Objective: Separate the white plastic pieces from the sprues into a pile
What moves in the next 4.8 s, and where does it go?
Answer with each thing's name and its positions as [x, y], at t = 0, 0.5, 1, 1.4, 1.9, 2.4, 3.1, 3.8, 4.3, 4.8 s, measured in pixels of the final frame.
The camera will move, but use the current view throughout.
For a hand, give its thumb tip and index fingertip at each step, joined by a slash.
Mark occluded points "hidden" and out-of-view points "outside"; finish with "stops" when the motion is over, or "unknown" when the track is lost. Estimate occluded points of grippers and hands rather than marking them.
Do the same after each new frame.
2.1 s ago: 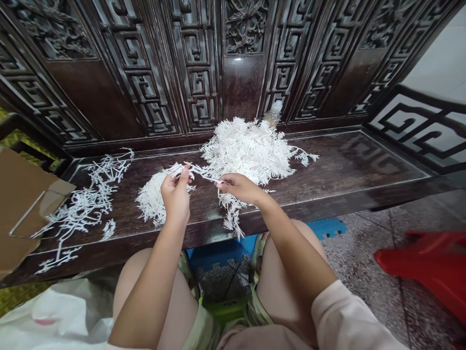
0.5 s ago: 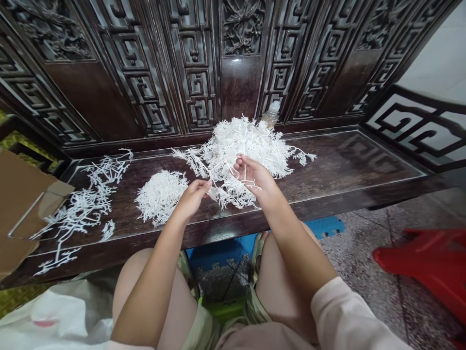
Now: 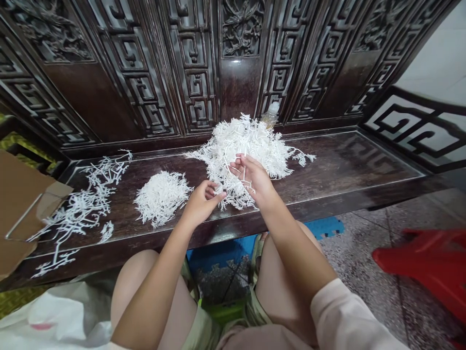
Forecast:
white plastic sprue with leafy pieces: [229, 180] [232, 178] [208, 192] [212, 196] [214, 198] [217, 199] [218, 190] [224, 198] [229, 189] [228, 198]
left hand: [223, 191]/[218, 188] [211, 181]/[211, 179] [197, 174]/[199, 172] [189, 170]/[196, 170] [209, 180]/[209, 183] [215, 183]/[210, 185] [211, 182]/[209, 180] [206, 182]/[209, 190] [160, 176]/[165, 175] [170, 186]/[168, 190]
right hand: [241, 156]/[240, 156] [243, 158]/[255, 148] [210, 186]/[207, 179] [208, 184]/[207, 192] [212, 181]/[213, 192] [213, 180]/[213, 182] [213, 179]/[213, 185] [214, 181]/[219, 189] [234, 172]/[237, 180] [220, 181]/[224, 190]

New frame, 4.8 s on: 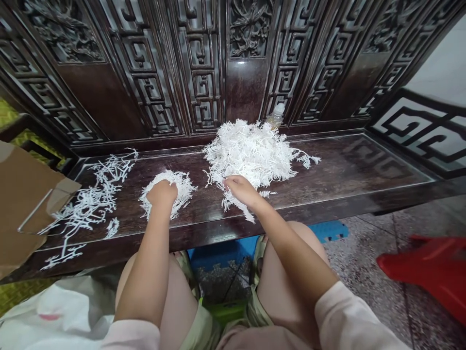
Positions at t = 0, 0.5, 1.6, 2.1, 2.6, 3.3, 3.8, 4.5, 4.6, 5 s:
white plastic sprue with leafy pieces: [232, 197] [228, 201] [224, 193] [273, 194] [229, 199] [229, 200] [228, 199] [217, 197] [217, 197] [227, 197]
left hand: [174, 184]/[173, 188] [212, 181]/[213, 177] [207, 174]/[208, 185] [146, 172]/[152, 176] unknown
right hand: [224, 180]/[228, 190] [217, 186]/[218, 197] [226, 178]/[233, 188] [268, 160]/[269, 171] [220, 182]/[221, 191] [220, 182]/[225, 191] [215, 184]/[222, 192] [210, 183]/[216, 195] [211, 184]/[217, 196] [222, 180]/[222, 190]

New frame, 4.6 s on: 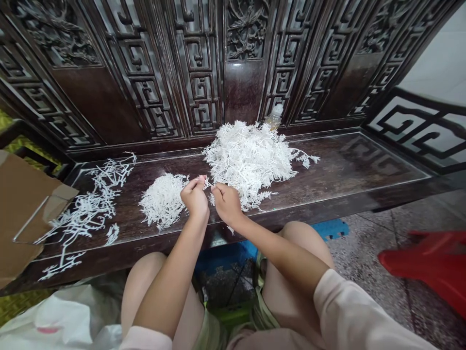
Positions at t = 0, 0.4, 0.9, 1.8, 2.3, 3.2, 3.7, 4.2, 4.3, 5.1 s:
white plastic sprue with leafy pieces: [220, 200] [231, 200] [231, 204] [232, 207] [232, 204] [235, 205] [241, 200] [236, 199] [235, 197] [234, 179]
left hand: [201, 177]/[203, 176] [164, 179]/[164, 177] [210, 176]/[214, 185] [167, 173]/[172, 173] [180, 183]/[178, 188] [221, 182]/[219, 193] [171, 170]/[181, 178] [175, 177]/[175, 185] [174, 180]/[174, 187] [220, 183]/[217, 187]
right hand: [214, 187]/[220, 199] [225, 183]/[225, 193] [220, 182]/[218, 192] [228, 178]/[228, 189] [224, 180]/[220, 189] [223, 181]/[222, 191] [240, 173]/[240, 183] [235, 171]/[233, 181] [238, 169]/[234, 178] [259, 156]/[259, 164]

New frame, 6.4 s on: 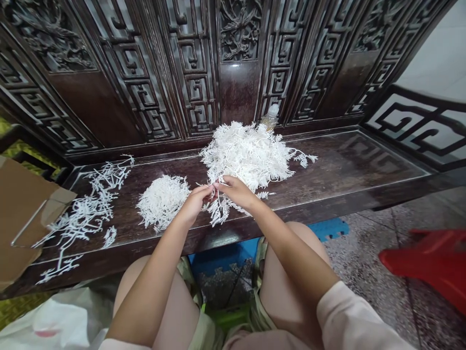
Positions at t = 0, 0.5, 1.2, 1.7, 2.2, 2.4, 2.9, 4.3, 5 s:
white plastic sprue with leafy pieces: [219, 202] [222, 200] [222, 196] [234, 195] [220, 203] [222, 204] [238, 191] [229, 205] [233, 199]
left hand: [215, 185]/[219, 189] [207, 180]/[206, 173] [216, 187]/[213, 198] [173, 182]/[172, 186] [213, 186]/[214, 189] [216, 188]/[213, 198] [215, 186]/[212, 198] [221, 190]/[220, 199] [216, 190]/[216, 198]
right hand: [215, 185]/[216, 187] [217, 185]/[217, 188] [217, 189]/[217, 192] [230, 175]/[231, 176] [218, 186]/[218, 190] [220, 185]/[221, 189] [236, 174]/[237, 176] [218, 188]/[220, 191] [230, 173]/[230, 173]

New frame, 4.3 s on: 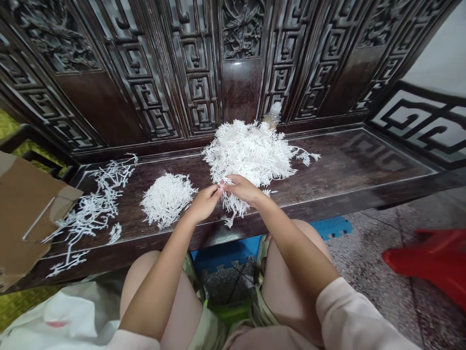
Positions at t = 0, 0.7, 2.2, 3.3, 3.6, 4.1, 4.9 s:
left hand: [223, 188]/[223, 197] [218, 188]/[219, 195] [215, 187]/[212, 196] [182, 183]/[172, 183] [219, 190]/[217, 195] [232, 196]/[227, 207] [181, 179]/[179, 180]
right hand: [221, 186]/[222, 189] [232, 171]/[232, 171] [229, 174]/[230, 175] [221, 180]/[224, 179] [220, 181]/[222, 182] [234, 171]/[235, 172] [222, 178]/[225, 179]

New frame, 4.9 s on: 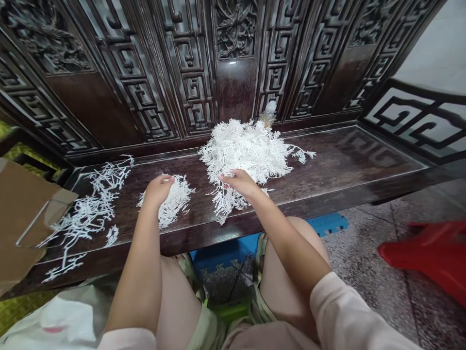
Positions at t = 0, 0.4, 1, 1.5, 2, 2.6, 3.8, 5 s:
white plastic sprue with leafy pieces: [226, 197] [227, 199] [227, 197] [235, 192] [228, 196] [230, 196] [232, 192] [234, 191]
left hand: [178, 179]/[176, 181] [221, 194]/[215, 203] [213, 184]/[210, 195] [206, 180]/[207, 190] [214, 186]/[218, 185] [224, 186]/[224, 192] [216, 181]/[222, 192] [228, 185]/[226, 196]
right hand: [219, 177]/[221, 179] [219, 177]/[221, 180] [219, 181]/[223, 183] [231, 166]/[232, 169] [222, 178]/[225, 180] [223, 178]/[226, 181] [227, 171]/[230, 175] [231, 171]/[232, 173]

